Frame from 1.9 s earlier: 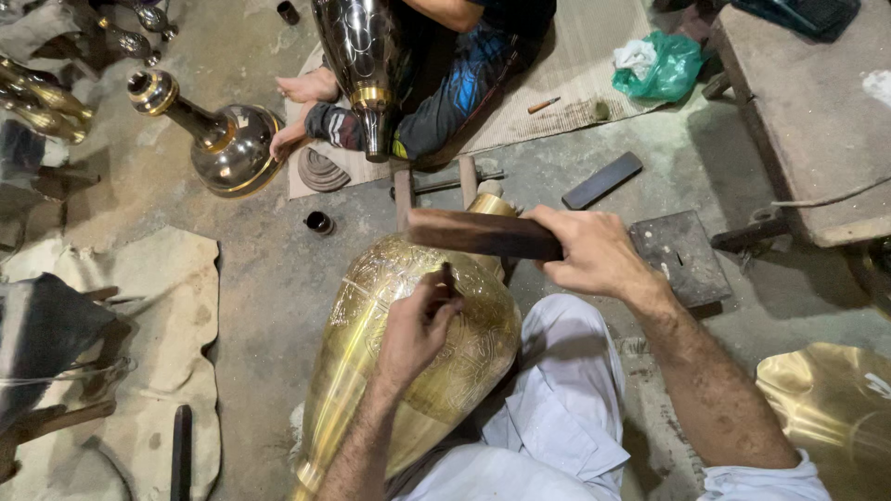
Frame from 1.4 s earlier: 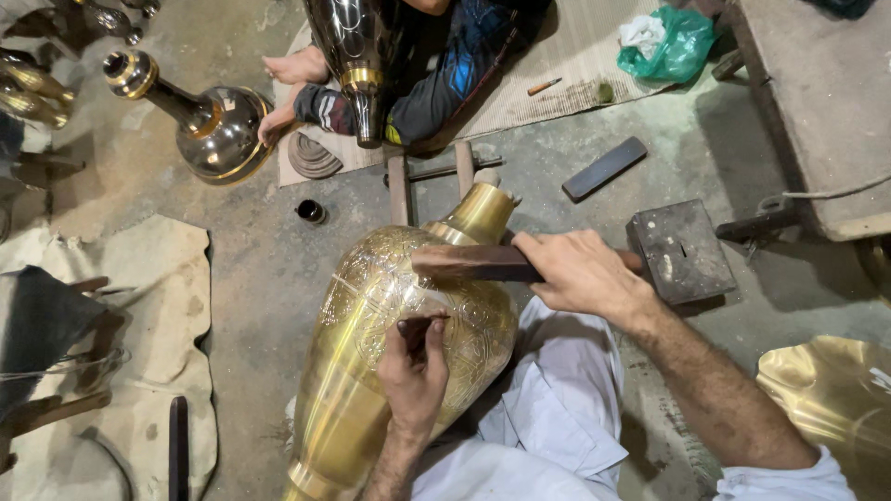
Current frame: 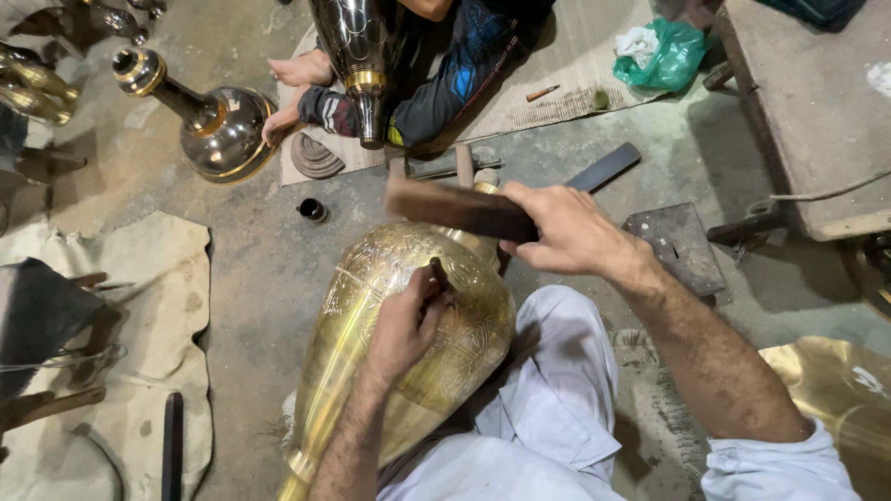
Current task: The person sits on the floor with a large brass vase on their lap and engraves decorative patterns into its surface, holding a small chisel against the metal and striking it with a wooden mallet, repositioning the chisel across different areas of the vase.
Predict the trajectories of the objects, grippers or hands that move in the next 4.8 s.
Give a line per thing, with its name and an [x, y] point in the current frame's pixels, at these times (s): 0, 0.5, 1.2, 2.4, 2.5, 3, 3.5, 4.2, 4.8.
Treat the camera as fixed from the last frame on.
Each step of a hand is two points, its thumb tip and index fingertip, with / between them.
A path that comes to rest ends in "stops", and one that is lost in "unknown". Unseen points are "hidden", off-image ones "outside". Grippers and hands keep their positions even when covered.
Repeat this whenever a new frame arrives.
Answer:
wooden mallet stick: [487, 216] [517, 268] [562, 317] [545, 336] [546, 336] [559, 340] stops
small metal chisel: [439, 273] [399, 291] [367, 315] [353, 370] [358, 366] [385, 333] [390, 325] stops
left hand: [440, 299]/[436, 281] [417, 305]/[411, 290] [372, 324]/[371, 304] [366, 378]/[355, 361] [372, 375]/[361, 355] [400, 347]/[390, 326] [405, 338]/[393, 320] [408, 337]/[396, 320] [411, 332]/[397, 313]
right hand: [513, 245]/[502, 209] [539, 293]/[533, 263] [554, 306]/[531, 298] [514, 322]/[513, 321] [514, 320]/[518, 321] [530, 328]/[534, 319] [534, 332]/[536, 323] [534, 329]/[536, 323] [528, 325]/[529, 322]

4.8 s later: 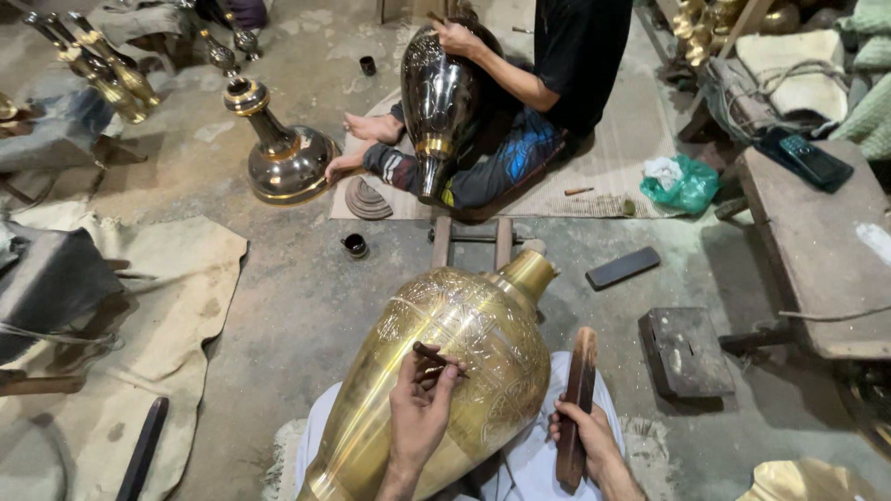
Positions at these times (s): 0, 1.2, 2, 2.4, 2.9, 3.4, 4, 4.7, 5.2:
wooden mallet stick: [576, 408] [598, 424] [562, 347] [559, 311] [516, 300] [497, 313] [472, 339] [527, 305] [447, 340]
small metal chisel: [437, 359] hidden [465, 331] [468, 337] [468, 341] [469, 353] [463, 377] [456, 361] [456, 369]
left hand: [450, 371]/[440, 350] [492, 425]/[490, 407] [482, 347]/[473, 328] [482, 355]/[474, 329] [472, 356]/[466, 330] [478, 358]/[469, 337] [480, 370]/[467, 358] [473, 365]/[457, 360] [474, 368]/[460, 362]
right hand: [551, 391]/[550, 390] [559, 438]/[569, 417] [581, 385]/[592, 341] [601, 338]/[594, 298] [559, 298]/[531, 273] [537, 294]/[506, 277] [517, 321]/[500, 303] [564, 303]/[552, 286] [507, 337]/[489, 306]

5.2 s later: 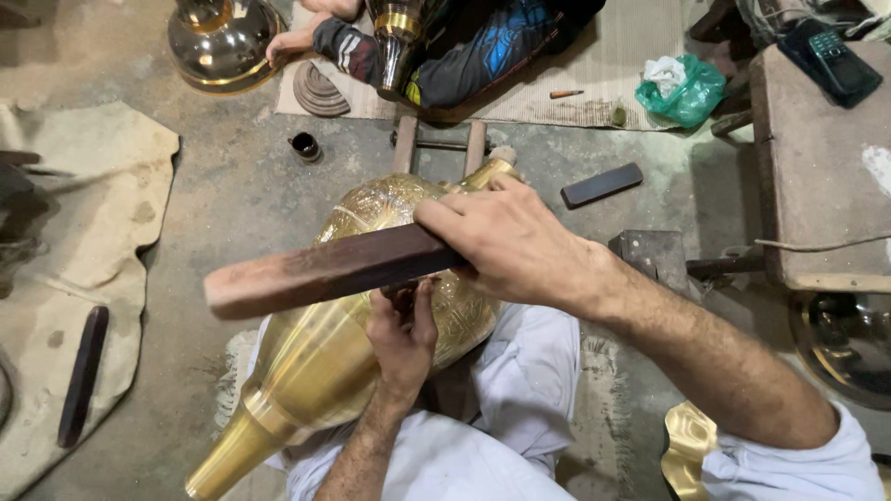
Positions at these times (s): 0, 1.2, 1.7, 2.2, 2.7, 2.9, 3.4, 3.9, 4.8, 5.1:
wooden mallet stick: [383, 259] [366, 257] [362, 271] [376, 255] [435, 233] [450, 205] [539, 239] [548, 251] [552, 286] [556, 287]
small metal chisel: [405, 288] [405, 278] [409, 282] [412, 285] [413, 268] [357, 253] [397, 262] [398, 258] [393, 261] [400, 264]
left hand: [425, 288]/[410, 281] [422, 283]/[410, 269] [427, 284]/[414, 272] [429, 281]/[415, 266] [426, 272]/[418, 255] [379, 258]/[366, 249] [415, 274]/[408, 263] [414, 269]/[405, 257] [411, 278]/[403, 261] [415, 282]/[407, 266]
right hand: [455, 258]/[434, 221] [435, 241]/[417, 218] [439, 261]/[414, 231] [455, 250]/[437, 221] [481, 222]/[461, 194] [498, 243]/[492, 204] [518, 280]/[529, 250] [521, 278]/[536, 242] [522, 306]/[538, 286] [526, 311]/[543, 291]

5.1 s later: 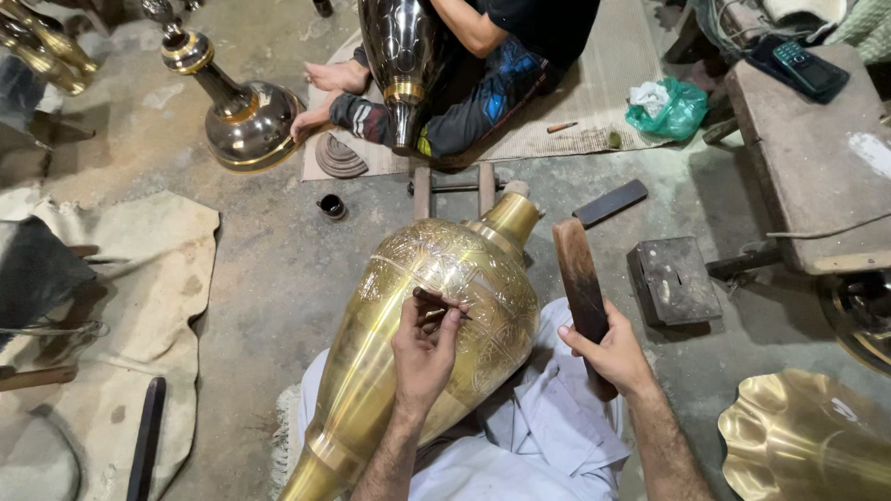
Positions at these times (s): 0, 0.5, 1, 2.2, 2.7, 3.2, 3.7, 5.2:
wooden mallet stick: [585, 303] [593, 304] [601, 296] [603, 312] [609, 350] [604, 341] [586, 345] [601, 418]
small metal chisel: [437, 299] [440, 297] [417, 297] [421, 285] [471, 257] [461, 244] [482, 240] [521, 350]
left hand: [453, 314]/[444, 301] [457, 311]/[447, 298] [438, 305]/[426, 293] [431, 293]/[423, 277] [465, 283]/[475, 261] [461, 254]/[470, 241] [479, 259]/[486, 251] [500, 345]/[530, 362]
right hand: [560, 330]/[572, 310] [574, 325]/[569, 307] [610, 288]/[574, 278] [607, 302]/[573, 288] [619, 348]/[585, 321] [613, 333]/[577, 307] [559, 348]/[547, 310] [539, 420]/[562, 411]

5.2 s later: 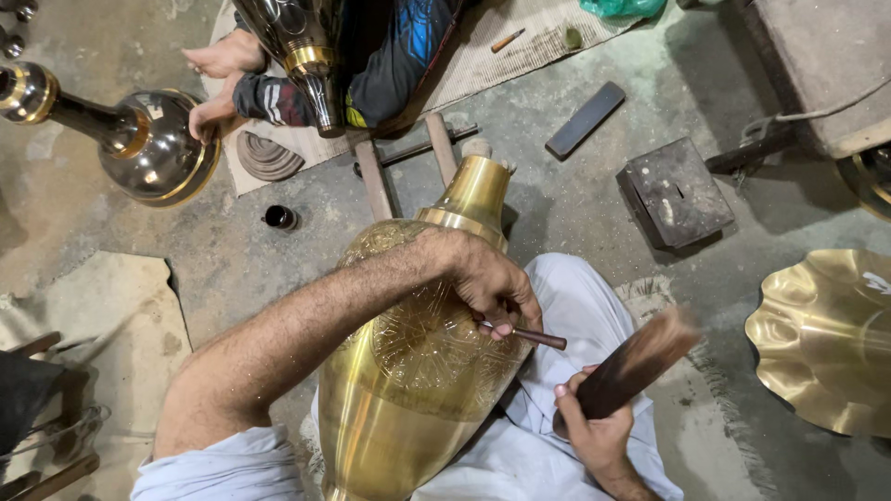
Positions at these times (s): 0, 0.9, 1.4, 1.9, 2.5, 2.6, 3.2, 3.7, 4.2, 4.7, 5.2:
wooden mallet stick: [626, 372] [601, 365] [600, 362] [596, 358] [597, 329] [631, 338] [627, 324] [592, 327] [612, 291] [586, 299] [613, 301]
small metal chisel: [526, 334] [525, 336] [524, 318] [521, 321] [518, 304] [518, 306] [512, 294] [455, 260] [493, 272] [502, 271] [513, 282]
left hand: [501, 337]/[539, 342] [500, 342]/[536, 343] [500, 334]/[534, 322] [495, 333]/[525, 323] [497, 321]/[523, 303] [496, 323]/[521, 306] [490, 314]/[517, 291] [450, 290]/[463, 260] [477, 301]/[489, 273] [488, 304]/[502, 277] [497, 306]/[512, 282]
right hand: [563, 390]/[585, 373] [553, 393]/[573, 384] [555, 387]/[572, 371] [554, 391]/[573, 380] [567, 375]/[580, 352] [570, 370]/[587, 352] [577, 368]/[591, 344] [576, 360]/[585, 334] [582, 328]/[586, 304] [578, 343]/[589, 305] [583, 326]/[591, 312]

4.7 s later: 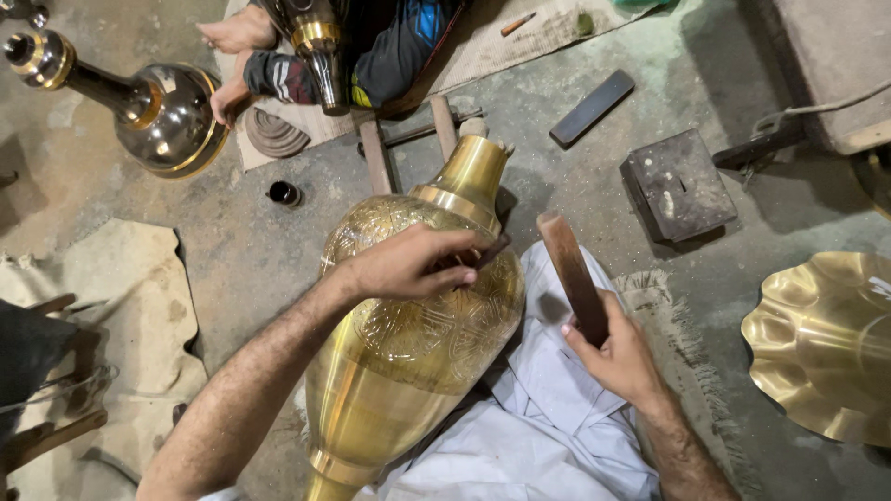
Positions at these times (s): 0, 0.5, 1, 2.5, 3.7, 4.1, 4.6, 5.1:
wooden mallet stick: [578, 288] [605, 292] [607, 245] [485, 230] [564, 315] [599, 285] [543, 297] [587, 253]
small metal chisel: [490, 253] [501, 265] [487, 256] hidden [507, 287] [504, 268] [474, 251] [489, 256]
left hand: [473, 284]/[490, 260] [483, 288]/[501, 265] [474, 282]/[491, 246] [435, 301]/[416, 288] [487, 299]/[510, 280] [483, 290]/[501, 270] [470, 280]/[477, 248] [477, 281]/[490, 248]
right hand: [567, 331]/[581, 295] [573, 315]/[582, 301] [587, 277]/[593, 238] [515, 200]/[484, 190] [546, 333]/[563, 318] [557, 314]/[567, 314] [548, 330]/[557, 299] [575, 289]/[585, 257]

